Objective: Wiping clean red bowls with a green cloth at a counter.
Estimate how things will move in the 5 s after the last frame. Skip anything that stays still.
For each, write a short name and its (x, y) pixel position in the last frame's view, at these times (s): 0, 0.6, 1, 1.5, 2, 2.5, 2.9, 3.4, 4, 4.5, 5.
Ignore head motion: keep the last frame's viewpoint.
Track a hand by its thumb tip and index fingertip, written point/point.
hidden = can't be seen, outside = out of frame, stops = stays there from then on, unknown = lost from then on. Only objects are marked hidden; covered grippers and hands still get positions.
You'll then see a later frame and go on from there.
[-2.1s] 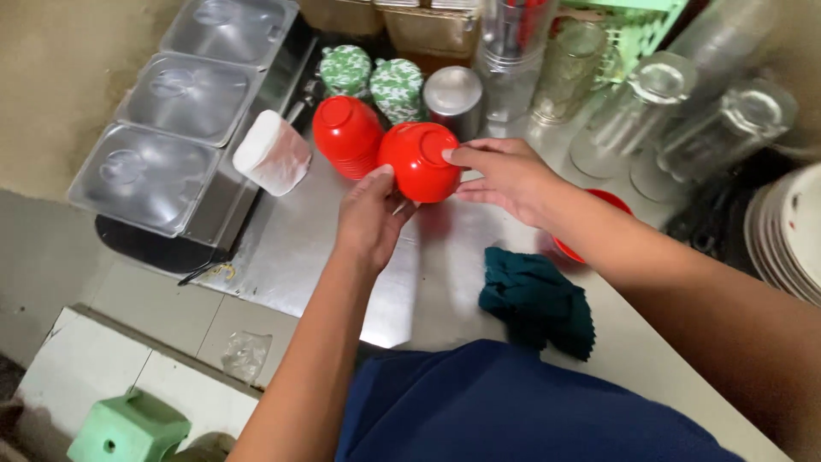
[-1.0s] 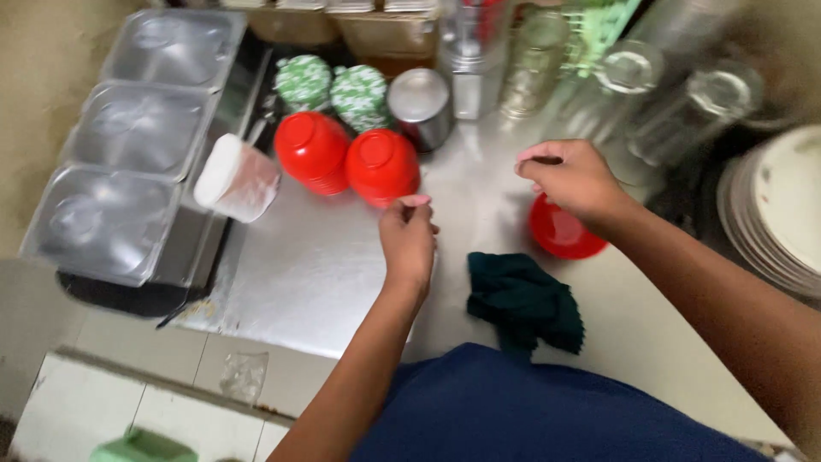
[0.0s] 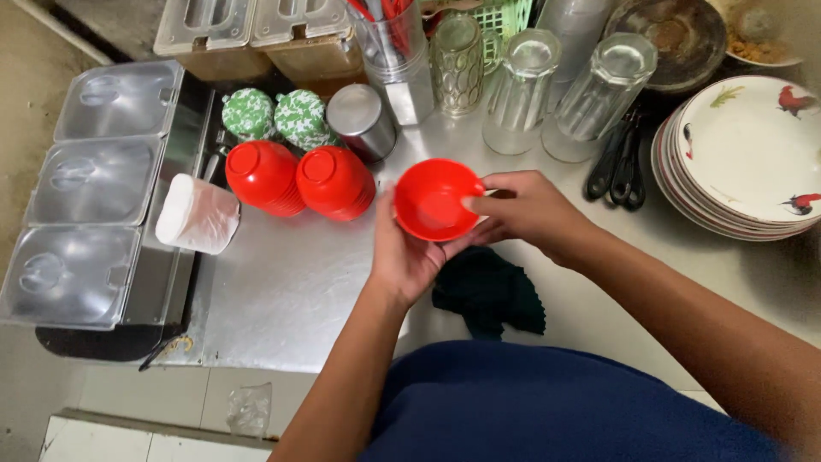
red plastic bowl: (437, 200) (373, 237) (413, 227) (415, 248) (399, 258) (398, 255) (412, 243) (425, 245) (409, 246) (415, 254) (412, 256)
dark green cloth: (489, 293) (478, 267) (414, 238) (434, 244) (430, 229) (424, 227) (423, 233) (441, 238) (424, 223) (425, 230) (421, 238)
left hand: (388, 184)/(442, 176) (336, 226)/(375, 204) (379, 210)/(413, 205) (380, 213)/(428, 207) (356, 218)/(405, 199) (368, 219)/(413, 202) (377, 211)/(421, 205) (389, 208)/(430, 213) (371, 200)/(414, 198) (380, 200)/(417, 202) (379, 210)/(422, 213)
right hand: (472, 202)/(465, 200) (471, 288)/(461, 244) (426, 258)/(414, 224) (424, 260)/(440, 242) (424, 204)/(394, 208) (445, 242)/(418, 173) (423, 267)/(432, 213) (438, 260)/(441, 208) (415, 246)/(425, 209) (414, 230)/(427, 215) (430, 277)/(391, 245)

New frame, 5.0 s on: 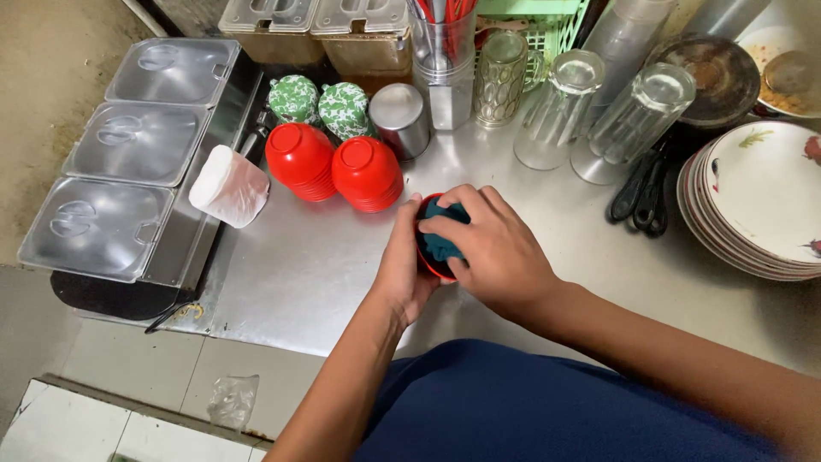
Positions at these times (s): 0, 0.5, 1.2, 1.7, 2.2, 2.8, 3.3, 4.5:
red plastic bowl: (446, 236) (436, 236) (430, 241) (457, 240) (477, 239) (477, 218) (478, 212) (488, 218)
dark green cloth: (444, 231) (438, 237) (430, 236) (457, 238) (484, 237) (478, 206) (480, 218) (484, 214)
left hand: (412, 196)/(449, 205) (406, 194)/(444, 203) (399, 193)/(437, 199) (426, 198)/(464, 202) (445, 198)/(484, 200) (445, 168)/(479, 173) (455, 167)/(486, 181) (462, 164)/(495, 185)
right hand: (455, 263)/(424, 226) (434, 238)/(435, 202) (435, 215)/(457, 205) (449, 262)/(444, 208) (483, 260)/(474, 211) (475, 191)/(489, 188) (472, 195)/(477, 189) (489, 234)/(478, 217)

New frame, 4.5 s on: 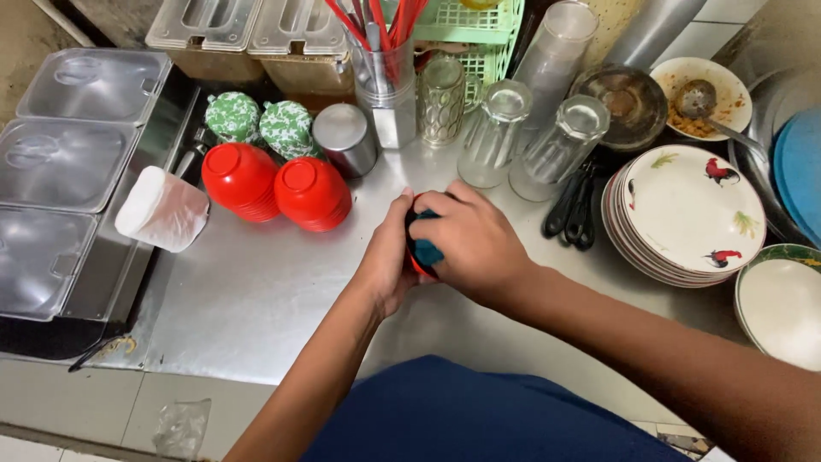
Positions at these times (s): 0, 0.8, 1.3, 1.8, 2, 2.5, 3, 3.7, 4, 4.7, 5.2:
red plastic bowl: (432, 241) (425, 250) (420, 248) (420, 246) (412, 241) (380, 235) (385, 220) (422, 248) (436, 258) (413, 225) (422, 265)
dark green cloth: (427, 240) (422, 255) (421, 231) (422, 246) (414, 237) (418, 202) (441, 209) (461, 222) (453, 220) (470, 204) (440, 219)
left hand: (405, 190)/(439, 209) (407, 203)/(442, 224) (390, 198)/(434, 211) (387, 200)/(430, 214) (376, 195)/(424, 204) (355, 201)/(385, 191) (383, 223)/(384, 210) (418, 223)/(444, 238) (437, 253)/(452, 255) (393, 196)/(426, 207) (409, 233)/(436, 241)
right hand: (433, 259)/(422, 243) (431, 273)/(417, 222) (424, 267)/(410, 200) (409, 223)/(435, 238) (408, 203)/(403, 234) (437, 185)/(410, 180) (432, 214)/(432, 178) (449, 212)/(446, 194) (439, 226)/(439, 197) (458, 197)/(456, 180) (430, 233)/(422, 196)

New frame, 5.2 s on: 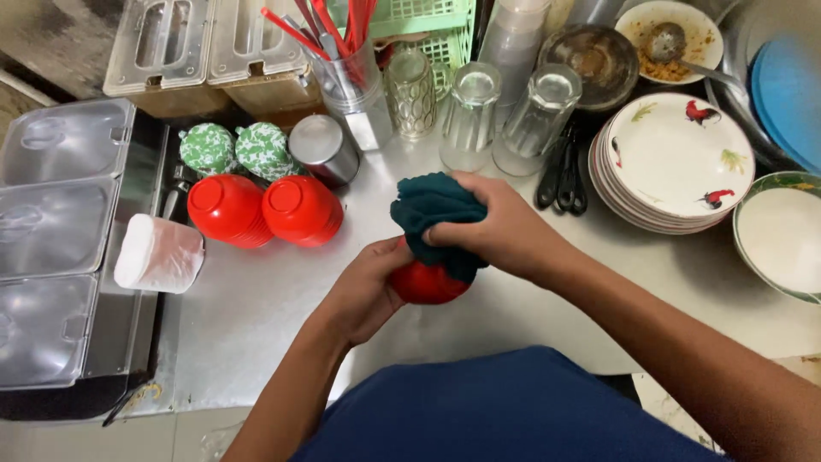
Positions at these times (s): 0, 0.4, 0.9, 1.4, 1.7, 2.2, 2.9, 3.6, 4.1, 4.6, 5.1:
red plastic bowl: (428, 267) (437, 271) (427, 260) (417, 250) (426, 261) (445, 283) (419, 223) (414, 235) (427, 253) (429, 263) (438, 264)
dark green cloth: (439, 221) (443, 224) (455, 207) (445, 238) (420, 266) (469, 227) (449, 237) (451, 235) (455, 235) (468, 226) (469, 227)
left hand: (411, 237)/(439, 240) (413, 237)/(444, 239) (396, 229)/(431, 223) (376, 229)/(412, 220) (375, 192)/(445, 232) (438, 257)/(457, 264) (392, 206)/(422, 198) (392, 211)/(421, 202) (411, 226)/(439, 218) (430, 260)/(447, 253) (434, 259)/(456, 250)
right hand: (431, 237)/(416, 199) (435, 243)/(424, 209) (445, 211)/(438, 200) (442, 268)/(437, 204) (426, 301)/(407, 240) (460, 232)/(450, 212) (445, 271)/(436, 211) (440, 254)/(446, 217) (440, 251)/(442, 208) (447, 219)/(442, 212) (452, 236)/(449, 204)

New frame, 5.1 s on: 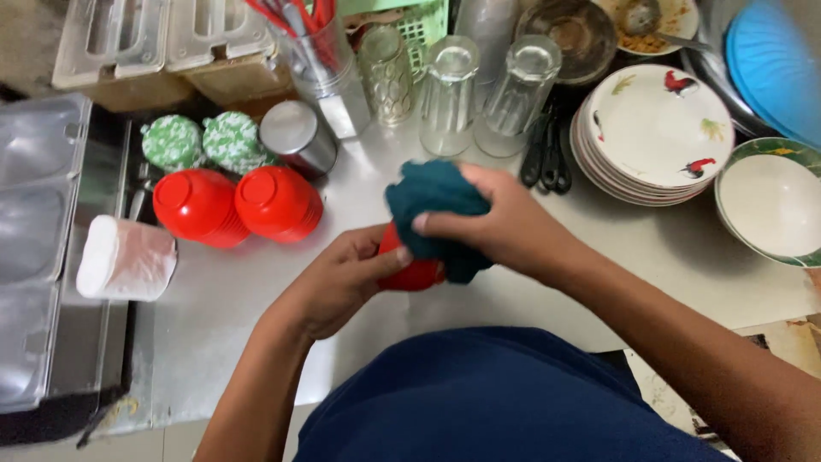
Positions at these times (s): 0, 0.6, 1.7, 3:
red plastic bowl: (412, 255) (416, 255) (411, 211) (407, 238)
dark green cloth: (440, 214) (440, 214) (463, 173) (448, 197)
left hand: (406, 251)/(430, 240) (438, 269)/(434, 229) (393, 201)/(394, 177) (406, 232)/(414, 203)
right hand: (422, 224)/(418, 192) (422, 221)/(413, 189) (440, 164)/(432, 136) (424, 199)/(415, 160)

